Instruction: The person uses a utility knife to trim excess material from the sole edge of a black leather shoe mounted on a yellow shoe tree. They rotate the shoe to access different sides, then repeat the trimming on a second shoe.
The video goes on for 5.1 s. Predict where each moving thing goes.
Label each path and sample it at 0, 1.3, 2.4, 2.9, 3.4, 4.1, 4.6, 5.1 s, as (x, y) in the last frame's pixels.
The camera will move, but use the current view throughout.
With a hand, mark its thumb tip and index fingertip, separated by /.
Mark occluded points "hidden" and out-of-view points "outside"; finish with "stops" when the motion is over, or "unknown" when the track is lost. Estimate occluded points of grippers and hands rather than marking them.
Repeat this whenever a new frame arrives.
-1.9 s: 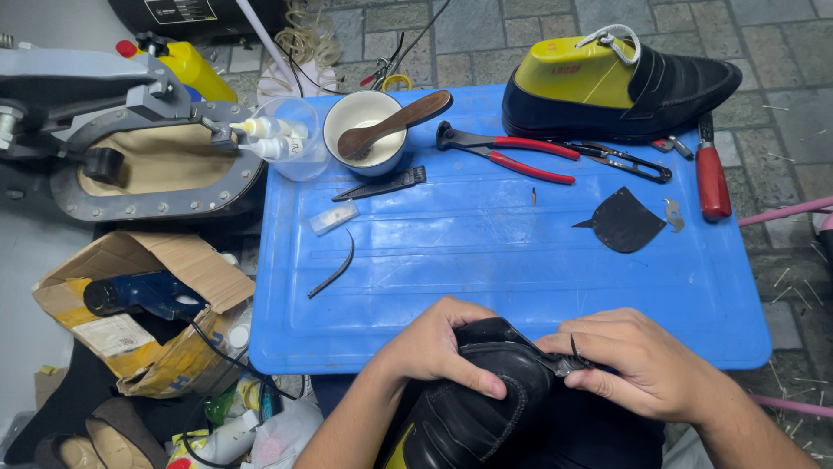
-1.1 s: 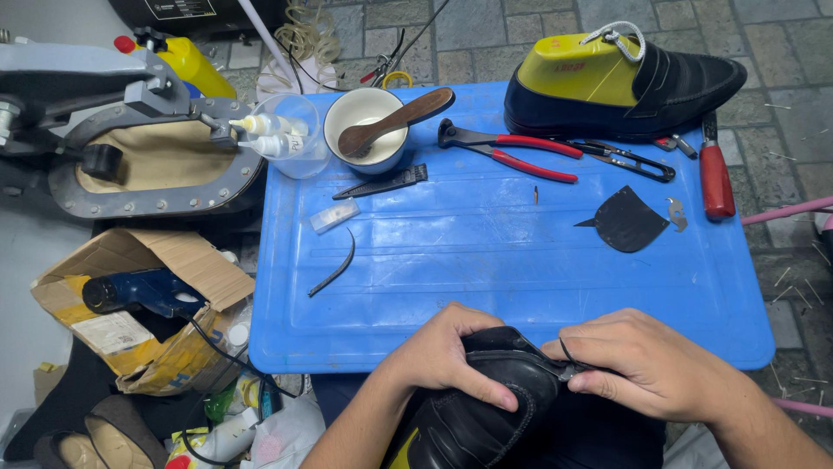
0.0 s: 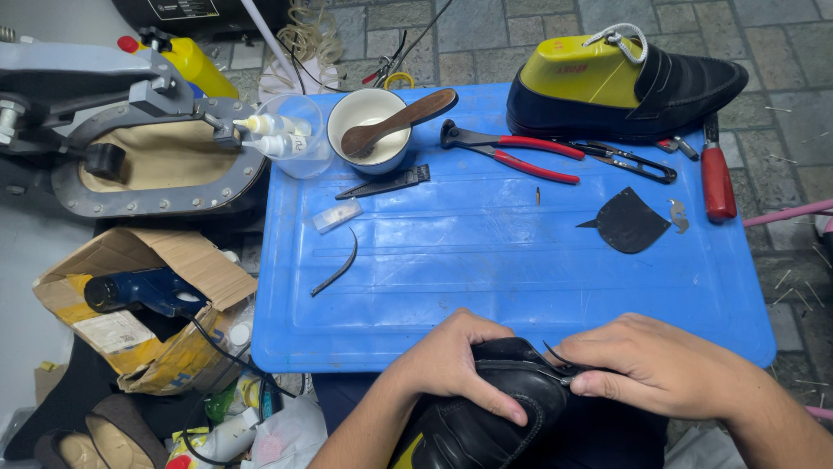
black leather loafer on yellow last: (479, 417) (474, 387) (410, 300) (408, 304) (404, 303) (402, 310) (403, 312) (396, 313)
black utility knife: (575, 375) (624, 370) (571, 324) (572, 322) (569, 322) (572, 334) stops
left hand: (513, 418)/(525, 374) outside/(397, 338) (456, 354)/(408, 240) (515, 324)/(487, 258) (472, 310)/(480, 257) (486, 317)/(483, 271) (484, 317)/(483, 275) (486, 327)/(478, 280)
right hand: (573, 388)/(548, 374) (616, 386)/(593, 363) (552, 334)/(555, 309) (551, 336)/(559, 310) (550, 338)/(558, 313) (552, 352)/(554, 322) (552, 354)/(545, 318) (554, 367)/(546, 322)

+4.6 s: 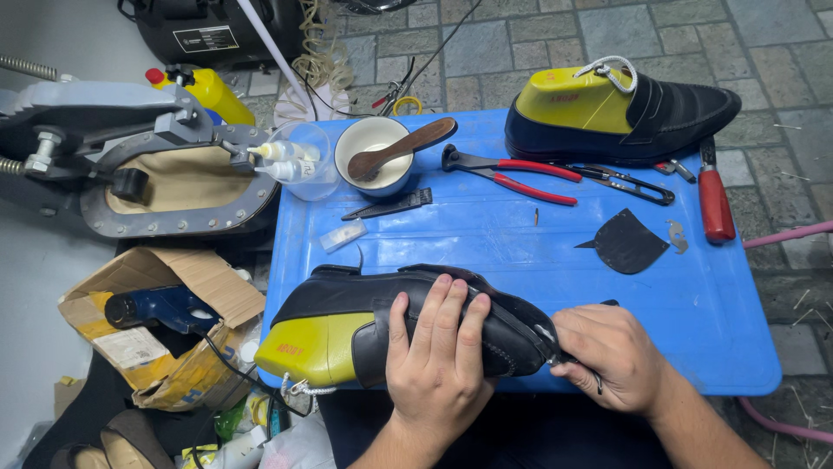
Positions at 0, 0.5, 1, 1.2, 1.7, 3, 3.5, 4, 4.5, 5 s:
black leather loafer on yellow last: (401, 328) (394, 329) (392, 328) (392, 330) (391, 331) (394, 337) (397, 342) (389, 342) (406, 331) (411, 341)
black utility knife: (566, 354) (567, 357) (567, 364) (567, 363) (565, 366) (560, 366) (558, 369) (555, 384) (569, 374) (572, 341)
left hand: (480, 334)/(478, 293) (482, 344)/(472, 298) (482, 354)/(476, 304) (482, 353)/(476, 303) (473, 353)/(474, 307) (472, 349)/(486, 318) (481, 356)/(493, 332) (468, 370)/(480, 351) (489, 367)/(501, 351) (514, 380)/(471, 336)
right hand: (547, 372)/(540, 335) (548, 384)/(540, 340) (552, 391)/(540, 353) (553, 387)/(541, 351) (553, 388)/(537, 352) (568, 385)/(532, 345) (571, 390)/(534, 352) (563, 405)/(535, 364) (587, 396)/(548, 370) (576, 369)/(528, 348)

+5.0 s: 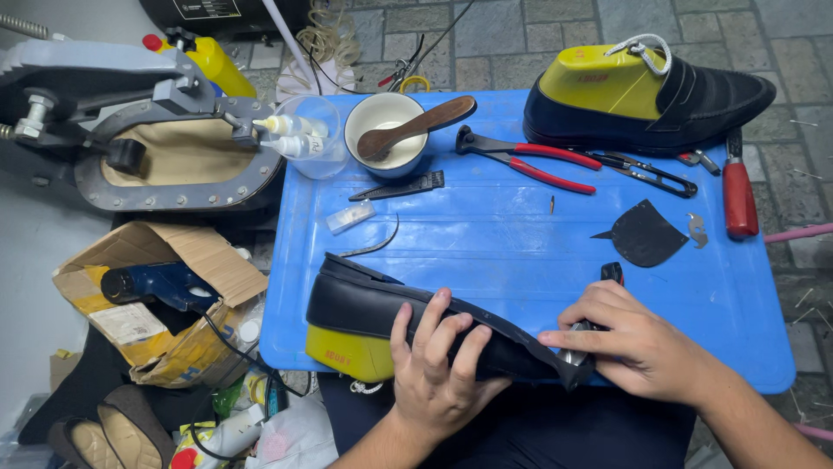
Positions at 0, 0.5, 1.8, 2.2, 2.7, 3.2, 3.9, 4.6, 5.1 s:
black leather loafer on yellow last: (423, 328) (433, 335) (438, 313) (453, 280) (462, 264) (463, 273) (460, 276) (457, 261) (455, 265)
black utility knife: (588, 332) (590, 334) (602, 326) (603, 341) (597, 349) (592, 351) (587, 368) (705, 441) (634, 382)
left hand: (528, 371)/(488, 325) (430, 372)/(340, 292) (482, 341)/(530, 266) (467, 354)/(511, 237) (479, 336)/(534, 233) (556, 339)/(531, 284) (549, 353)/(530, 284) (550, 333)/(530, 263) (564, 336)/(533, 273)
right hand: (590, 360)/(543, 338) (599, 389)/(539, 348) (581, 358)/(551, 326) (601, 349)/(569, 315) (605, 334)/(571, 297) (598, 349)/(568, 314) (605, 370)/(565, 332) (640, 433)/(613, 375) (606, 384)/(592, 328)

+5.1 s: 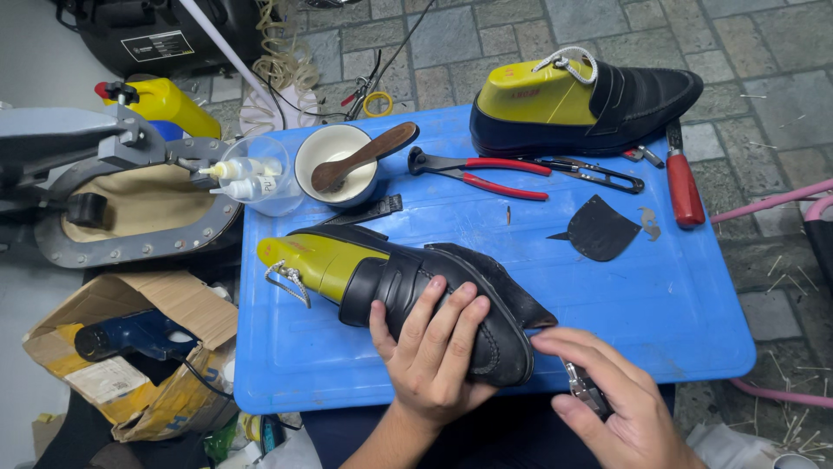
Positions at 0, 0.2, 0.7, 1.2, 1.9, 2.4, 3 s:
black leather loafer on yellow last: (404, 297) (403, 305) (404, 309) (402, 309) (400, 312) stops
black utility knife: (588, 392) (572, 384) (563, 388) (559, 385) (547, 388) (544, 389) (540, 389)
left hand: (514, 355)/(479, 296) (509, 375)/(482, 316) (504, 378)/(480, 321) (501, 388)/(477, 330) (501, 391)/(471, 337) stops
right hand: (563, 396)/(546, 341) (565, 395)/(536, 357) (557, 402)/(536, 362) (561, 395)/(535, 360) (554, 401)/(532, 362) stops

